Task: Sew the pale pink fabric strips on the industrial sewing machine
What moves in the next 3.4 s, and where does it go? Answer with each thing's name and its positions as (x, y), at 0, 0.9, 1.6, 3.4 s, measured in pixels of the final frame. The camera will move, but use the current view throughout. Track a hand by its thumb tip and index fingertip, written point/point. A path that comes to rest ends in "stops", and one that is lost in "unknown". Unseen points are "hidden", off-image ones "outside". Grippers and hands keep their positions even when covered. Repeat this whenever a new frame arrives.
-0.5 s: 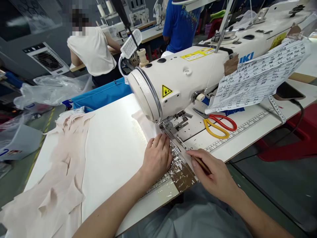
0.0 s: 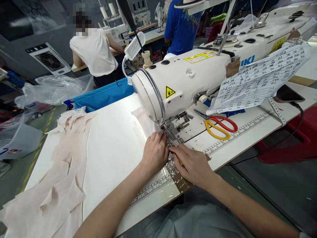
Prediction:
wooden-handled awl: (193, 161) (182, 161) (176, 165) hidden
pale pink fabric strip: (149, 124) (144, 117) (135, 105) (135, 105)
pale pink fabric strip: hidden hidden (40, 206) (180, 186)
left hand: (165, 144)/(168, 135) (159, 141)/(161, 132) (56, 212)/(64, 213) (167, 164)/(158, 144)
right hand: (175, 154)/(169, 150) (181, 162)/(173, 155) (177, 172)/(172, 160) unknown

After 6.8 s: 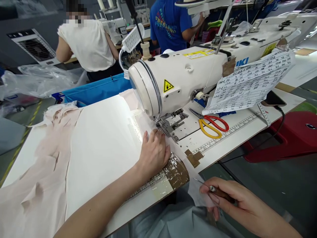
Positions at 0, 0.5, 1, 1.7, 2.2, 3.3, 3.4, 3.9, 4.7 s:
wooden-handled awl: (216, 191) (205, 185) (205, 180) (201, 179) (192, 174) (217, 189) (206, 195) (183, 146) hidden
pale pink fabric strip: (179, 155) (178, 158) (179, 156) (175, 156) (172, 154) (174, 150) (171, 154) (163, 137) (159, 137)
left hand: (168, 145)/(165, 136) (161, 141)/(162, 134) (158, 138)/(160, 131) (164, 145)/(166, 137) (164, 143)/(165, 136) (157, 136)/(162, 132) (155, 134)/(160, 132) (158, 132)/(159, 132) (159, 132)/(159, 130)
right hand: (210, 193)/(201, 197) (200, 186)/(193, 188) (199, 179)/(193, 186) (195, 181)/(190, 186) (188, 176)/(182, 182) (205, 193)/(189, 181) (199, 203)/(177, 191) (185, 148)/(179, 143) (175, 142)/(170, 138)

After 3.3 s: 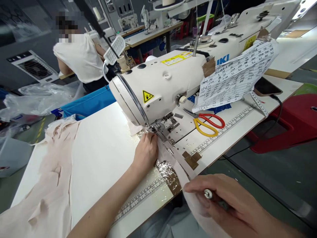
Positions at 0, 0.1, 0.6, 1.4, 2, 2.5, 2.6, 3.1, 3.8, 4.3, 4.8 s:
wooden-handled awl: (210, 195) (197, 204) (178, 149) hidden hidden (203, 183) (215, 193) (216, 191) (201, 184) (188, 167) (181, 163)
pale pink fabric strip: (168, 155) (165, 160) (158, 142) (154, 143) (158, 143) (171, 154) (175, 157) (179, 160) (181, 167) (178, 171) (174, 169)
left hand: (153, 142)/(158, 136) (151, 139)/(156, 137) (153, 137)/(155, 137) (155, 137)/(154, 135) (151, 136)/(153, 136) (152, 141)/(161, 139) (154, 142)/(161, 140) (155, 150)/(162, 140) (152, 147)/(160, 138) (151, 143)/(160, 138) (151, 143)/(159, 138)
right hand: (199, 199)/(182, 188) (189, 214)/(168, 202) (180, 151)/(175, 147) (170, 146)/(166, 142) (171, 146)/(166, 142) (206, 183)/(193, 180) (218, 194)/(203, 189) (215, 193)/(203, 189) (193, 185)/(186, 184) (187, 167)/(182, 170) (182, 163)/(174, 162)

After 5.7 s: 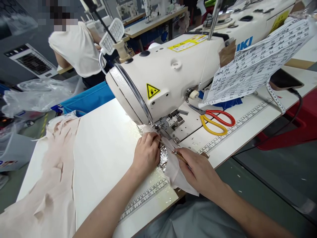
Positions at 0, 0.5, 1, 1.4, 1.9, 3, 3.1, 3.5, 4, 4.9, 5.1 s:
wooden-handled awl: (178, 155) (175, 164) (182, 162) (175, 145) (172, 145) hidden hidden (195, 174) (199, 175) (186, 160) (184, 160)
pale pink fabric strip: (172, 166) (164, 166) (164, 161) (162, 153) (161, 153) (163, 153) (163, 154) (176, 167) (177, 169) (176, 163) (176, 164)
left hand: (156, 144)/(162, 136) (157, 144)/(161, 134) (153, 134)/(156, 135) (153, 135)/(156, 136) (153, 135)/(157, 135) (148, 139)/(159, 135) (149, 139)/(161, 134) (153, 142)/(165, 138) (159, 148)/(165, 137) (162, 149)/(164, 136) (165, 149)/(166, 137)
right hand: (182, 157)/(174, 156) (178, 166)/(167, 162) (180, 165)/(173, 158) (175, 147)/(171, 142) (175, 146)/(170, 142) (175, 146)/(170, 142) (174, 146)/(169, 141) (202, 177)/(192, 177) (208, 178)/(194, 170) (197, 164)/(187, 160) (194, 165)/(184, 159)

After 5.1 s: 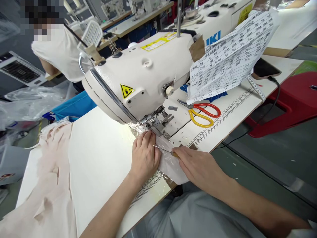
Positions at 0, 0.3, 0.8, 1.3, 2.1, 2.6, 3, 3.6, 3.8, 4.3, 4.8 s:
wooden-handled awl: (174, 154) (172, 154) (167, 152) (167, 152) (169, 149) (167, 155) (167, 153) (170, 155) (173, 156) (179, 162) (184, 163)
pale pink fabric strip: (167, 158) (167, 158) (160, 155) (151, 153) (153, 152) (150, 159) (153, 157) (159, 158) (160, 157) (158, 158) (163, 159)
stack of pale pink fabric strips: (50, 182) (50, 182) (50, 182) (43, 177) (44, 195) (47, 221) (47, 225) (51, 198) stops
left hand: (156, 146)/(157, 134) (157, 148)/(159, 136) (153, 148)/(155, 137) (62, 186)/(49, 184) (37, 222)/(22, 237) outside outside (149, 145)/(149, 135) (145, 145)/(152, 135) (148, 147)/(152, 133) (160, 151)/(159, 139)
right hand: (184, 157)/(175, 153) (181, 156)/(173, 154) (176, 152)/(168, 152) (170, 158)/(167, 151) (173, 153)/(168, 150) (171, 160)/(169, 156) (172, 155)/(166, 154) (174, 160)/(167, 156) (177, 162)/(169, 158) (176, 162)/(173, 168) (186, 164)/(179, 165)

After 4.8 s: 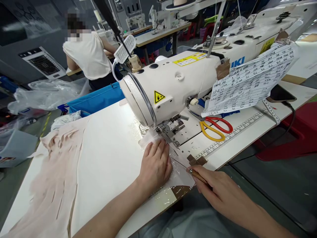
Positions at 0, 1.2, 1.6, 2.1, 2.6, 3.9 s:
wooden-handled awl: (194, 174) (207, 164) (206, 164) (199, 160) (172, 154) hidden
pale pink fabric strip: (174, 165) (170, 149) (168, 148) (151, 136) (138, 125) (132, 123)
left hand: (169, 157)/(169, 145) (168, 158)/(168, 144) (170, 159)/(168, 144) (169, 156)/(166, 142) (162, 148)/(162, 138) (83, 210)/(83, 199)
right hand: (197, 175)/(188, 175) (204, 166)/(206, 172) (204, 167)/(199, 163) (196, 164)/(190, 155) (172, 160)/(166, 155) (165, 168)/(156, 155)

